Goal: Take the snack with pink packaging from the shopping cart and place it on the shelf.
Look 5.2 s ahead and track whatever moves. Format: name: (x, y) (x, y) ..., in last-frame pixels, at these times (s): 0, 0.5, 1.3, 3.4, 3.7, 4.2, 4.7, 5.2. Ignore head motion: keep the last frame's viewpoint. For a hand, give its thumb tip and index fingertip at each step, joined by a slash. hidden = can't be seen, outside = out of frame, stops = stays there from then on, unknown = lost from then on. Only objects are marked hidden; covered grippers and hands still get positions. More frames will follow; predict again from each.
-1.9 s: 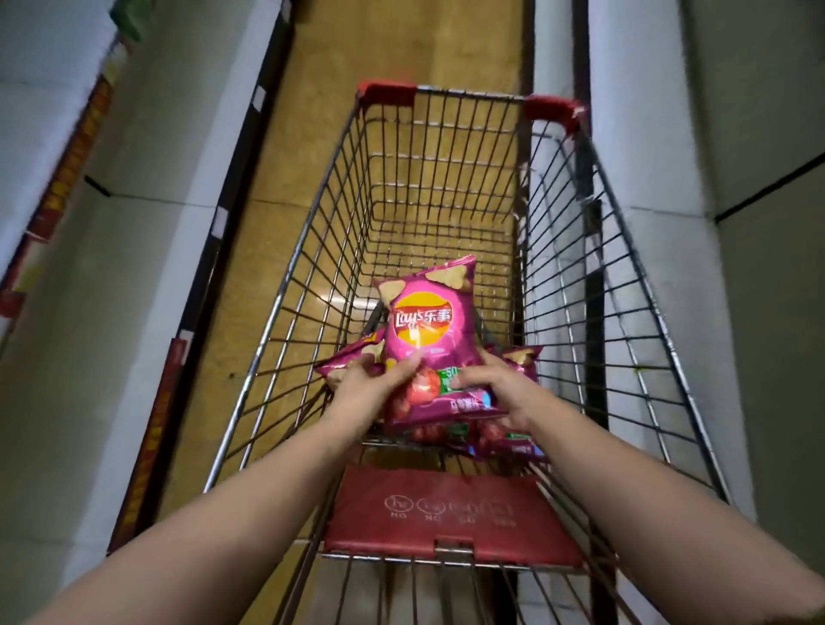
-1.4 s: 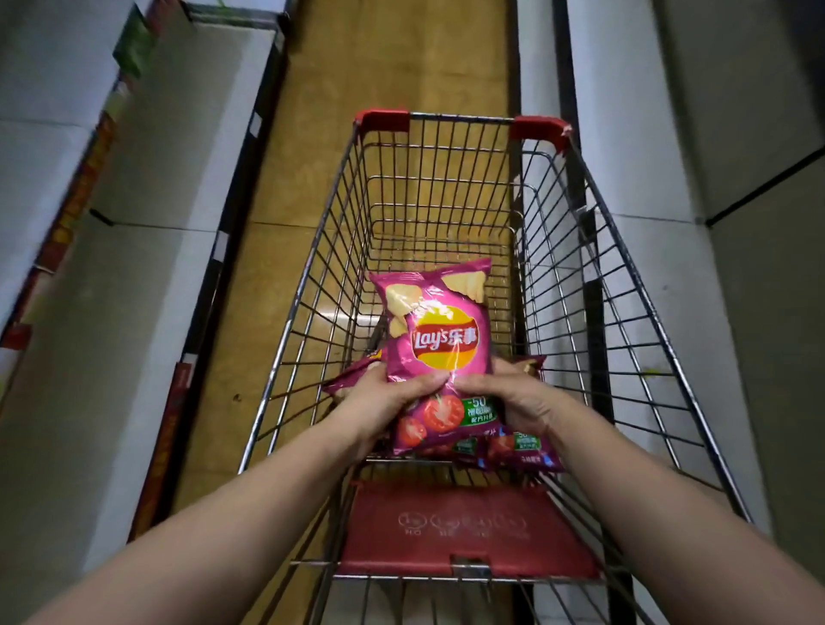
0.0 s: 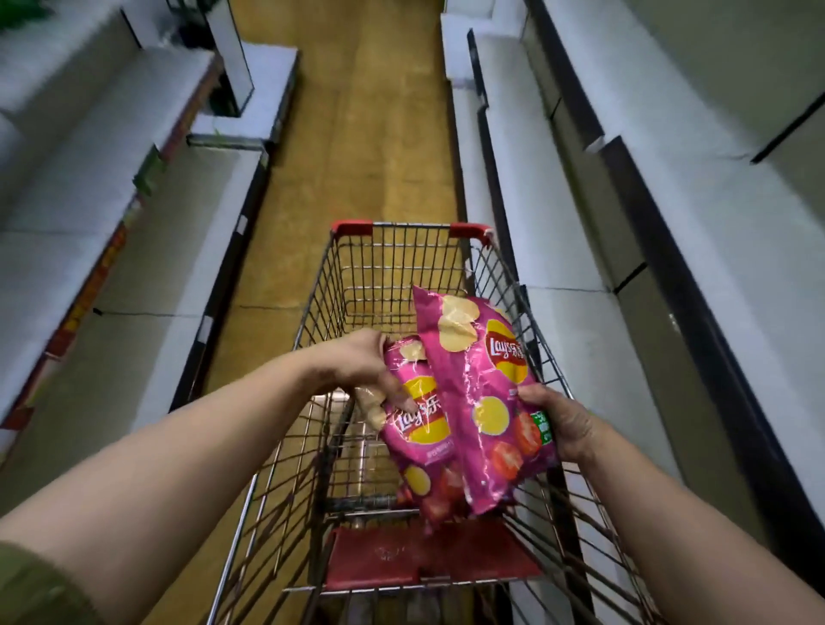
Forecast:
pink Lay's chip bag: (418, 432) (431, 339) hidden hidden hidden hidden hidden hidden
pink Lay's chip bag: (483, 393) (559, 343) hidden hidden hidden hidden hidden hidden
left hand: (404, 411)/(410, 378) (454, 302)/(393, 313) unknown
right hand: (523, 414)/(472, 399) (591, 396)/(509, 331) unknown

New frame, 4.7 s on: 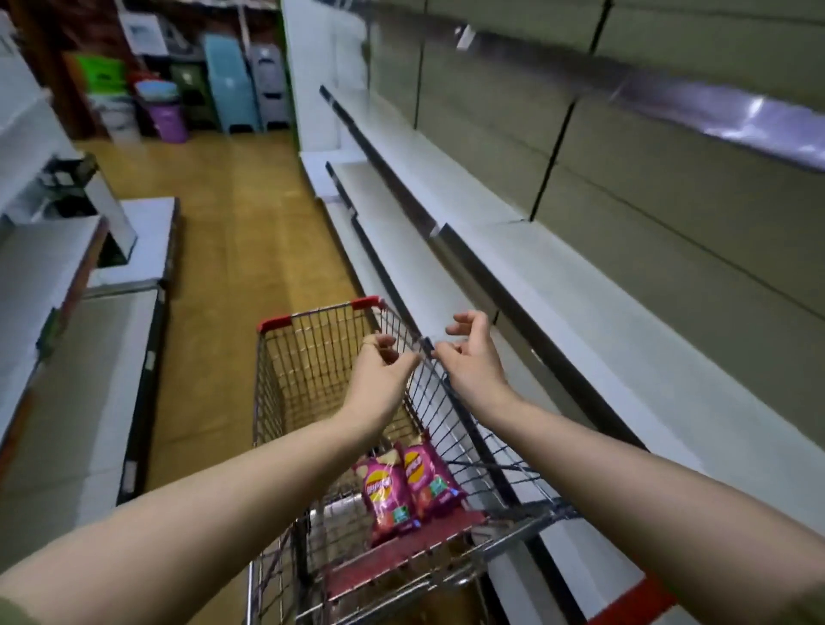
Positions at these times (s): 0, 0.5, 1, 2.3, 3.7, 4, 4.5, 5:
pink Lay's chip bag: (387, 495) (387, 495) (384, 490) (351, 482) (421, 304) (708, 265) hidden hidden
pink Lay's chip bag: (429, 477) (429, 477) (429, 477) (418, 474) (529, 294) outside hidden hidden
left hand: (418, 346)/(399, 331) (362, 425)/(353, 431) (351, 473)/(336, 484) (360, 468)/(348, 479) (455, 313)/(434, 298) outside/(655, 235) unknown
right hand: (435, 342)/(450, 316) (397, 431)/(413, 419) (370, 490)/(407, 470) (407, 478)/(432, 444) (512, 306)/(532, 267) outside unknown

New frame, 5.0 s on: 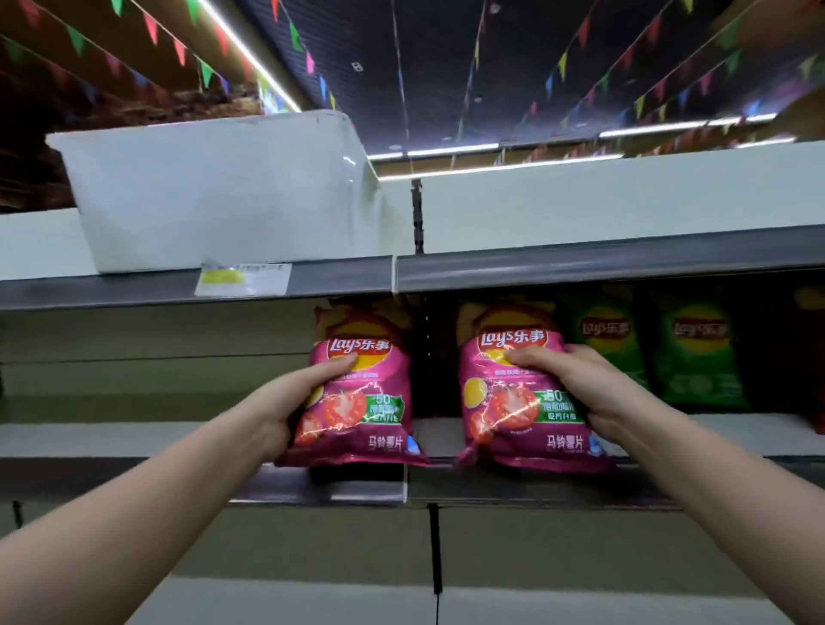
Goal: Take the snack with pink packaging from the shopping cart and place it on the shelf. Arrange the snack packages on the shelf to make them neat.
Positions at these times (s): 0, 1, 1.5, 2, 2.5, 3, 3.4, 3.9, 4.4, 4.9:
pink Lay's chip bag: (356, 387) (367, 363) (357, 366) (359, 360) (358, 362) (351, 365) stops
pink Lay's chip bag: (526, 387) (483, 362) (477, 362) (480, 356) (480, 356) (477, 362) (487, 360) (480, 362) stops
left hand: (363, 366)/(365, 386) (365, 356)/(365, 352) (356, 358)/(345, 340) (361, 407)/(359, 392) (375, 404)/(369, 394) (438, 373)/(395, 345) (503, 378)/(489, 380) (493, 379)/(475, 370) (488, 379)/(474, 370) (496, 378)/(464, 364)
right hand: (501, 364)/(511, 362) (470, 360)/(486, 342) (486, 345)/(502, 344) (345, 412)/(357, 394) (357, 410)/(404, 343) (460, 338)/(478, 356) (516, 287)/(490, 316) (530, 285)/(493, 303) (515, 289)/(505, 302) (496, 309)/(513, 301)

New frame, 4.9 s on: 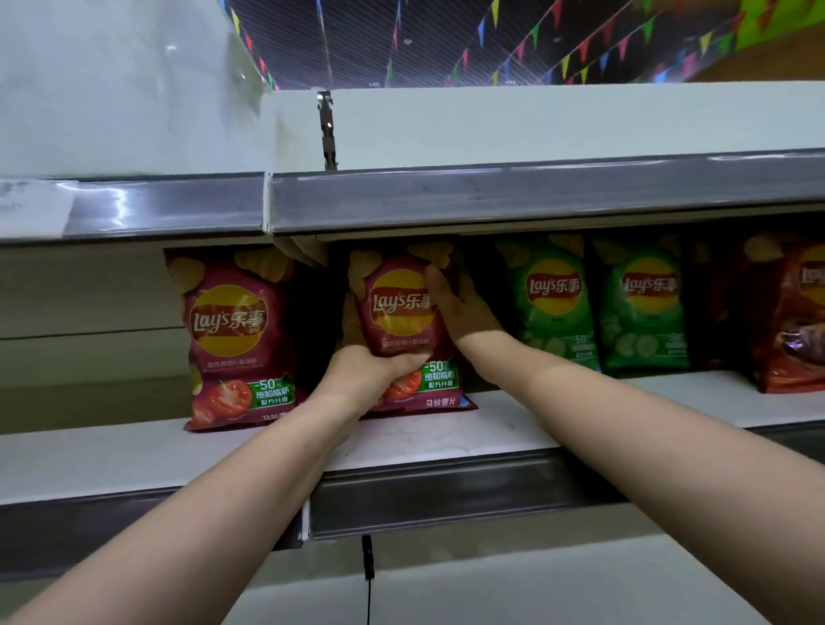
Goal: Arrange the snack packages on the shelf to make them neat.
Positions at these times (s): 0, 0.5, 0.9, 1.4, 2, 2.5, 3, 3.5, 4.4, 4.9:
pink Lay's chip bag: (407, 327) (391, 332) stops
green Lay's chip bag: (552, 304) (544, 310) (542, 310) (514, 309) stops
green Lay's chip bag: (643, 303) (643, 303) (643, 303) (643, 303) (643, 303) (641, 297) (612, 299) (639, 299) (627, 300) (627, 300)
red Lay's chip bag: (789, 312) (789, 312) (789, 312) (789, 312) (789, 312) (789, 312) (789, 312) (789, 312) (752, 294) outside
left hand: (430, 351)/(390, 333) (437, 340)/(386, 330) (552, 341)/(498, 294) (528, 339)/(465, 295) (528, 337)/(462, 290) (660, 341)/(604, 283) (629, 346)/(581, 273) (659, 332)/(607, 264) (765, 365)/(698, 320) (820, 366)/(706, 303)
right hand: (430, 263)/(450, 254) (567, 273)/(580, 240) (531, 297)/(525, 297) (508, 300)/(496, 297) (521, 287)/(540, 250) (631, 294)/(649, 268) (616, 311)/(633, 267) (677, 282)/(678, 244) (797, 318)/(765, 302) outside

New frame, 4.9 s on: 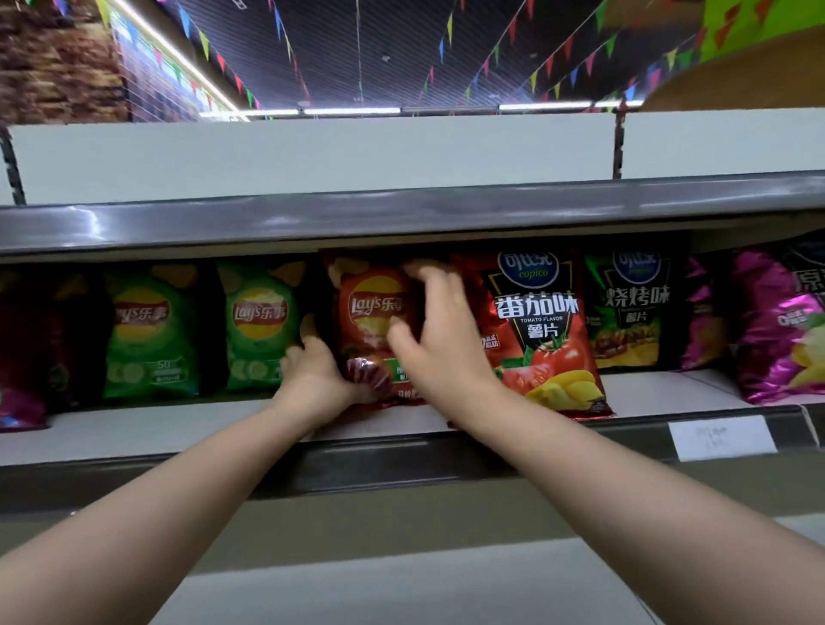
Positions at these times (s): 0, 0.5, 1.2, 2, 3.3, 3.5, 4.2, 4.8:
red Copico tomato chip bag: (536, 332) (515, 331) (486, 327) (510, 330) (490, 338) (490, 338) (500, 331) (491, 333)
dark green Copico barbecue chip bag: (629, 309) (629, 309) (629, 309) (623, 308) (602, 310) (605, 310) (599, 311) (596, 315)
left hand: (381, 393)/(307, 330) (537, 375)/(450, 288) (515, 382)/(448, 300) (572, 398)/(526, 261) (656, 366)/(608, 344) (660, 363)/(609, 329) (588, 334)/(548, 318) (579, 328)/(542, 302)
right hand: (394, 316)/(406, 274) (546, 298)/(565, 267) (504, 312)/(520, 325) (643, 294)/(665, 287) (603, 285)/(637, 271) (605, 284)/(641, 270) (563, 341)/(559, 273) (566, 342)/(557, 274)

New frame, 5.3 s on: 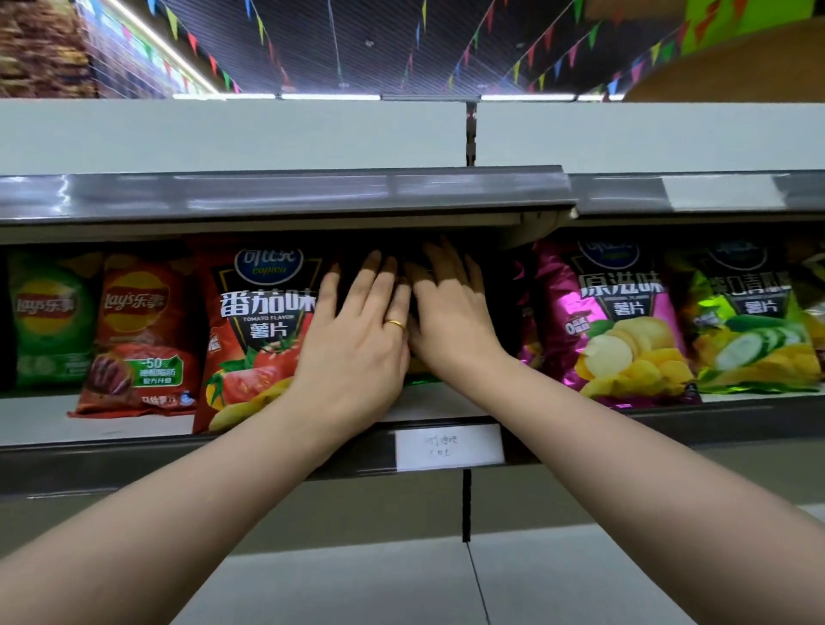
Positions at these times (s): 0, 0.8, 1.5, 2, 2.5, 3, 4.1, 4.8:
magenta Copico original chip bag: (616, 322) (599, 316) (574, 316) (598, 321) stops
lime green Copico cucumber chip bag: (748, 318) (748, 318) (748, 318) (755, 314) (706, 305) (710, 306) (729, 313) (729, 313)
left hand: (400, 326)/(387, 285) (633, 344)/(553, 279) (601, 345)/(525, 293) (708, 362)/(679, 279) (755, 360)/(748, 277) (732, 356)/(726, 280) outside/(805, 282) outside
right hand: (401, 301)/(402, 248) (614, 313)/(618, 279) (597, 313)/(599, 297) (732, 284)/(720, 249) (743, 335)/(745, 276) (740, 342)/(736, 274) (821, 310)/(803, 301) outside

